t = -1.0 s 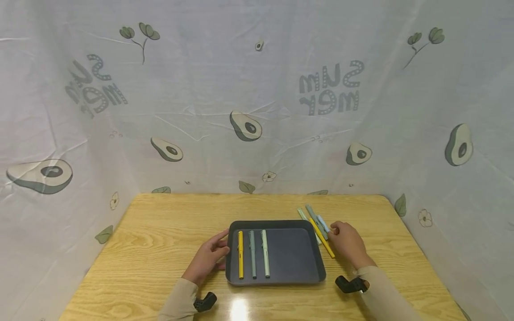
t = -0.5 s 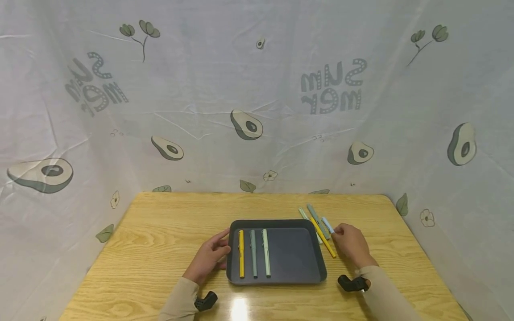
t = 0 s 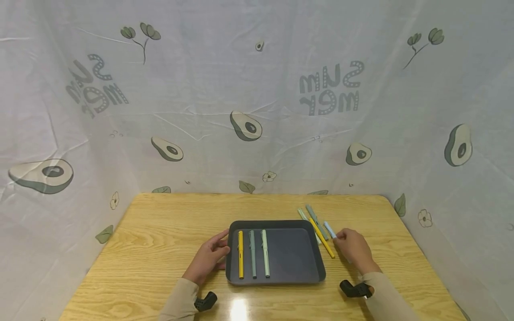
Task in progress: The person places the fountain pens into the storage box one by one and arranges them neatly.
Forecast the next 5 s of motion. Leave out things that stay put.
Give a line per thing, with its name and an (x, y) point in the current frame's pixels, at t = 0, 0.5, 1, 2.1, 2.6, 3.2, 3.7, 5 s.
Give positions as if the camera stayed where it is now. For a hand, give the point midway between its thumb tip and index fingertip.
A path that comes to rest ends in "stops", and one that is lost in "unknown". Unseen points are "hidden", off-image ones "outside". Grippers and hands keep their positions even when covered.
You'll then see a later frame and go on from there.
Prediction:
light blue fountain pen: (334, 236) (339, 239) (338, 234) (333, 235) (327, 236) (308, 241) (288, 246) (280, 250)
right hand: (341, 240) (342, 238) (341, 228) (337, 228) (331, 226) (311, 231) (291, 237) (282, 243)

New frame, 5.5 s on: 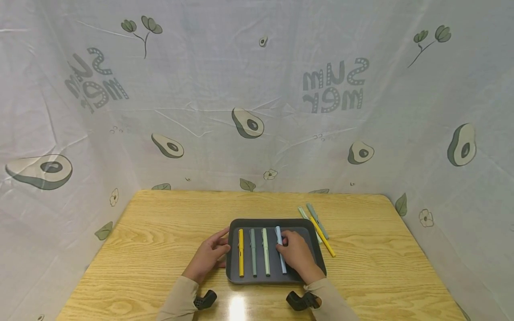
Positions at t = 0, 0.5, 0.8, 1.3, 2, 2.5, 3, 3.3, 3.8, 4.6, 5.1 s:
gray-green fountain pen: (318, 220) (318, 220) (318, 220) (318, 220) (318, 220) (318, 220) (319, 222) (322, 226) (332, 236) stops
right hand: (283, 241) (285, 241) (285, 242) (283, 243) (314, 226) (331, 231) (334, 234) (338, 239) (351, 246) (337, 234) (340, 238)

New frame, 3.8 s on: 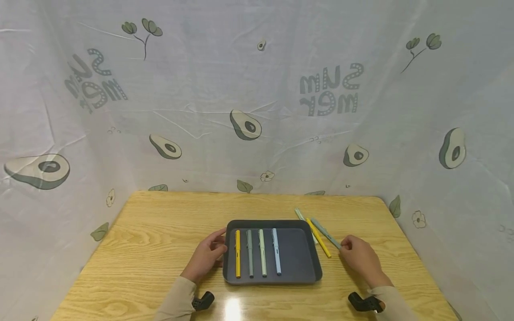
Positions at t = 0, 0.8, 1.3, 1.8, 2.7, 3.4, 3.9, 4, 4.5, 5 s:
gray-green fountain pen: (328, 235) (327, 233) (330, 235) (333, 240) (341, 229) (334, 235) (330, 237) (329, 236) (313, 235) (293, 244)
right hand: (346, 246) (333, 234) (335, 239) (338, 244) (343, 227) (335, 234) (332, 234) (332, 233) (316, 229) (297, 237)

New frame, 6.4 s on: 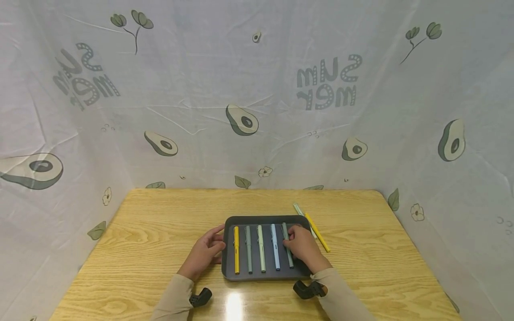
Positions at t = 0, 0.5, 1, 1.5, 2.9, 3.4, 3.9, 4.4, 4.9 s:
yellow fountain pen: (317, 232) (317, 232) (317, 232) (317, 232) (322, 233) (323, 234) (325, 235) (327, 237) (331, 236)
right hand: (291, 239) (290, 239) (312, 224) (327, 230) (327, 235) (329, 236) (326, 232) (330, 233) (333, 232)

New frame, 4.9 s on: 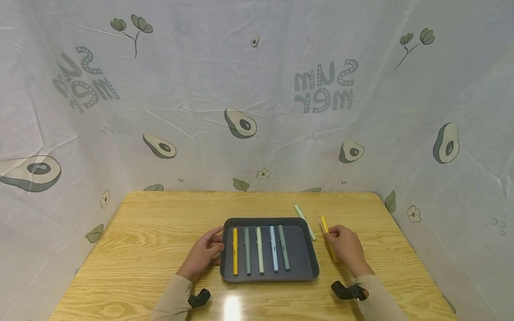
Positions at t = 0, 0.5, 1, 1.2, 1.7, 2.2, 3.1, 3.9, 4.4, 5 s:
yellow fountain pen: (329, 238) (330, 237) (323, 233) (312, 234) (297, 242) (294, 245) stops
pale green fountain pen: (305, 222) (305, 222) (305, 222) (305, 222) (305, 222) (305, 222) (305, 222) (306, 220) (311, 225) (323, 233)
right hand: (331, 234) (333, 233) (325, 228) (314, 229) (300, 238) (297, 241) (323, 237) (318, 236) (323, 241) (337, 246)

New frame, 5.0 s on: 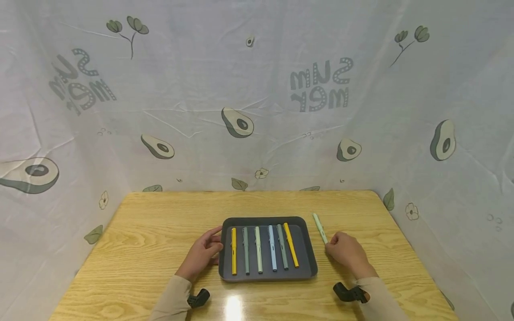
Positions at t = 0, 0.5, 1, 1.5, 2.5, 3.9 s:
pale green fountain pen: (321, 232) (322, 233) (323, 234) (323, 235) (310, 237) (296, 249)
right hand: (335, 245) (325, 234) (327, 235) (327, 236) (316, 238) (306, 249)

